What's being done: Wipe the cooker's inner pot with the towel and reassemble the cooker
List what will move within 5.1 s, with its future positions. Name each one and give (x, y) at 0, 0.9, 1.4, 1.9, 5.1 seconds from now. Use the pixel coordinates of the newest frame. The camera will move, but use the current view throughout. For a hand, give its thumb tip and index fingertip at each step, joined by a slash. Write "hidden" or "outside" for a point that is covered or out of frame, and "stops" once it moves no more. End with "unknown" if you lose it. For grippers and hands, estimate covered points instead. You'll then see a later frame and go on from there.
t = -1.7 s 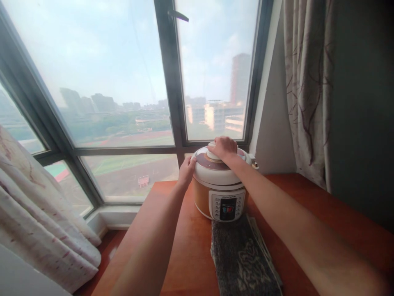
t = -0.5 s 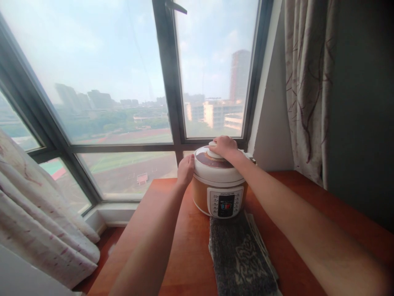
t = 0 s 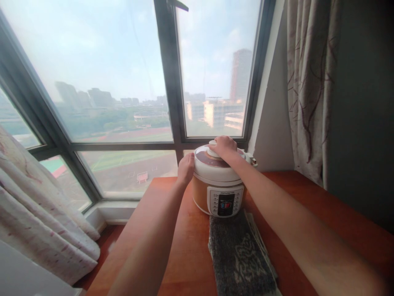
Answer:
white and gold electric cooker: (219, 180) (291, 192) stops
left hand: (191, 153)/(197, 157) (189, 165)/(188, 158) (194, 183)/(187, 174) (220, 232)/(216, 213) (260, 244)/(253, 221)
right hand: (208, 146)/(215, 145) (250, 153)/(251, 150) (245, 204)/(243, 197) (239, 220)/(237, 205) unknown

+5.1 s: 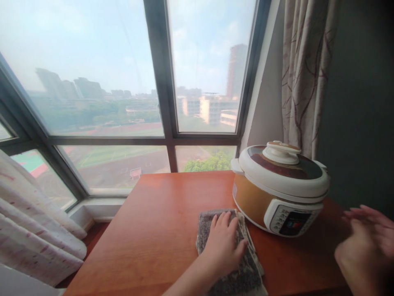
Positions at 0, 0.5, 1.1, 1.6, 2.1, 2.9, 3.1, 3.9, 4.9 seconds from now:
gray patterned towel: (228, 253) (215, 250) (207, 243) (208, 241) (207, 242) (209, 242) (208, 243) (202, 242) (202, 241)
left hand: (247, 242)/(242, 219) (222, 247)/(223, 220) (211, 238)/(215, 222) (202, 272)/(211, 251) (208, 264)/(220, 242) (203, 246)/(209, 226) (201, 232)/(203, 232) (183, 213)/(185, 211) (164, 227)/(167, 216)

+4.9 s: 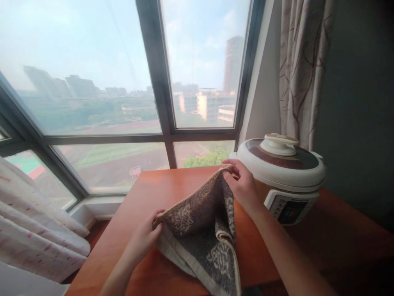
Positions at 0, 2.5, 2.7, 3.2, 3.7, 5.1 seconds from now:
gray patterned towel: (203, 233) (189, 230) (191, 230) (192, 231) (190, 232) (194, 234)
left hand: (165, 221)/(168, 211) (162, 189)/(161, 183) (163, 209)/(164, 204) (171, 260)/(176, 252) (142, 252)/(156, 239) (215, 287)/(218, 262)
right hand: (224, 172)/(221, 166) (206, 185)/(207, 179) (222, 204)/(220, 206) (238, 237)/(239, 246) (233, 262)/(223, 247) (241, 236)/(241, 221)

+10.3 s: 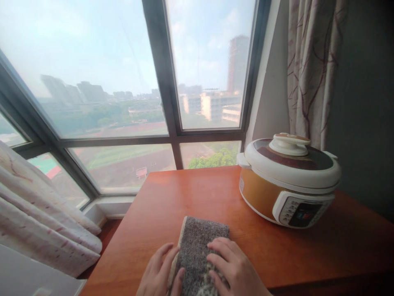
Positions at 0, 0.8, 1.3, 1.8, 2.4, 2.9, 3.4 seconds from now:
white and gold electric cooker: (288, 183) (288, 183) (287, 182) (268, 176) (205, 168) (159, 175) (155, 176)
gray patterned towel: (204, 257) (219, 243) stops
left hand: (182, 273)/(185, 249) (233, 235)/(230, 223) (244, 157)/(245, 166) (226, 150)/(227, 153) (171, 153)/(169, 158) (123, 162)/(117, 163) (116, 177)/(116, 174)
right hand: (210, 277)/(205, 263) (273, 212)/(264, 199) unknown

